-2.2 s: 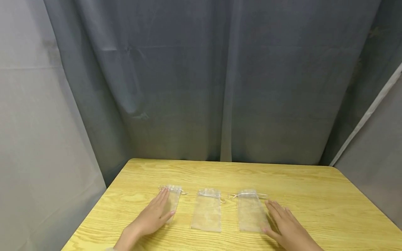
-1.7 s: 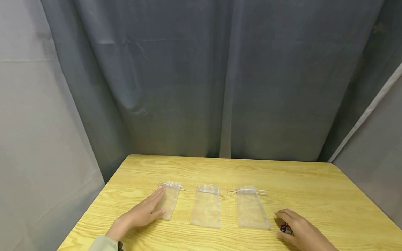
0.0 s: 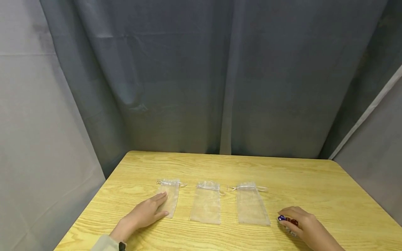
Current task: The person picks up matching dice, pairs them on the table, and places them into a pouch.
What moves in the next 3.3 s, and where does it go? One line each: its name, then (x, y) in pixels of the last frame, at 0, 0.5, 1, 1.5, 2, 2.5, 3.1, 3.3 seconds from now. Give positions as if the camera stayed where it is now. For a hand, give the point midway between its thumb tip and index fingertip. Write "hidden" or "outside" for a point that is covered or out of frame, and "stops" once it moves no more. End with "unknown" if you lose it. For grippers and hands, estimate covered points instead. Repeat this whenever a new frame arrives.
blue die: (281, 218) (287, 218) (280, 221) (247, 221) (230, 228) (219, 248) stops
right hand: (281, 216) (288, 215) (281, 217) (250, 218) (232, 225) (220, 245) outside (224, 239)

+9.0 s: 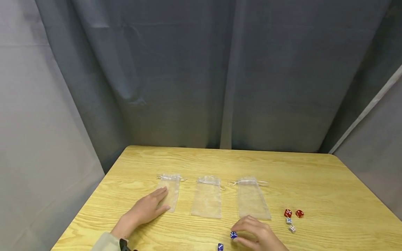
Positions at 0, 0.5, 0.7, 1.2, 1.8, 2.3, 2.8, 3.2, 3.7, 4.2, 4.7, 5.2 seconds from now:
sheer white drawstring pouch: (169, 192) (169, 192) (169, 192) (168, 193) (172, 190) (174, 187) (184, 186) (199, 190) (213, 201) (216, 209) (217, 212) (204, 219)
blue die: (234, 235) (229, 243) (229, 245) stops
right hand: (236, 233) (231, 240) (230, 243) (232, 240) (237, 235) (239, 232) (239, 225) (239, 220) (236, 212) (233, 206) (228, 207) (222, 204)

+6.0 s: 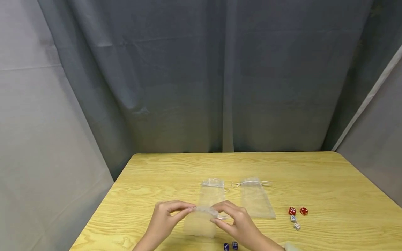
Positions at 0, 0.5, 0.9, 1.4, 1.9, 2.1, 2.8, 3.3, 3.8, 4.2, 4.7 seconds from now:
sheer white drawstring pouch: (202, 222) (196, 223) (195, 224) (196, 226) (197, 226) (198, 226) (202, 225) (204, 225) (206, 226) stops
blue die: (235, 245) (235, 245) (235, 245) (235, 245) (235, 245) (235, 245) (235, 245) (235, 244) (235, 235) (221, 224) (213, 226)
left hand: (200, 205) (193, 214) (189, 220) (193, 224) (195, 227) (196, 228) (198, 227) (199, 226) (200, 227) (202, 226) (204, 228)
right hand: (216, 212) (212, 213) (211, 215) (210, 220) (209, 219) (211, 217) (230, 227) (237, 245) (238, 234) (226, 221) (217, 223)

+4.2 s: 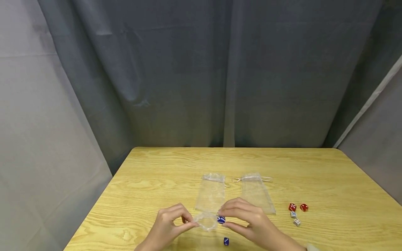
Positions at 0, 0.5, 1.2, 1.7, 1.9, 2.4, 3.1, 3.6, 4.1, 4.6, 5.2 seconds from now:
sheer white drawstring pouch: (207, 222) (208, 223) (205, 223) (206, 223) (206, 223) (207, 223) (208, 224) (208, 224) (210, 224) (208, 225) (199, 226)
blue die: (226, 241) (226, 241) (226, 241) (226, 241) (226, 241) (226, 233) (224, 223) (217, 224) (211, 224) (205, 224) (203, 226)
blue die: (221, 220) (213, 222) hidden hidden hidden hidden hidden hidden (195, 232) stops
left hand: (202, 222) (204, 223) (199, 224) (200, 223) (200, 223) (201, 223) (202, 224) (205, 224) (209, 221) (204, 222) (193, 211)
right hand: (226, 217) (218, 219) (230, 214) (226, 235) (226, 241) (228, 232) (228, 221) (220, 222) (226, 218) (229, 214) (219, 220)

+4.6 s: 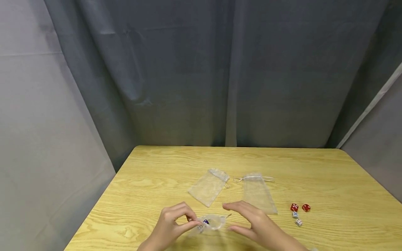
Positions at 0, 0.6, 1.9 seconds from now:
sheer white drawstring pouch: (210, 224) (201, 225) (201, 224)
left hand: (205, 221) (194, 210) (179, 213)
right hand: (230, 213) (221, 219) (232, 215)

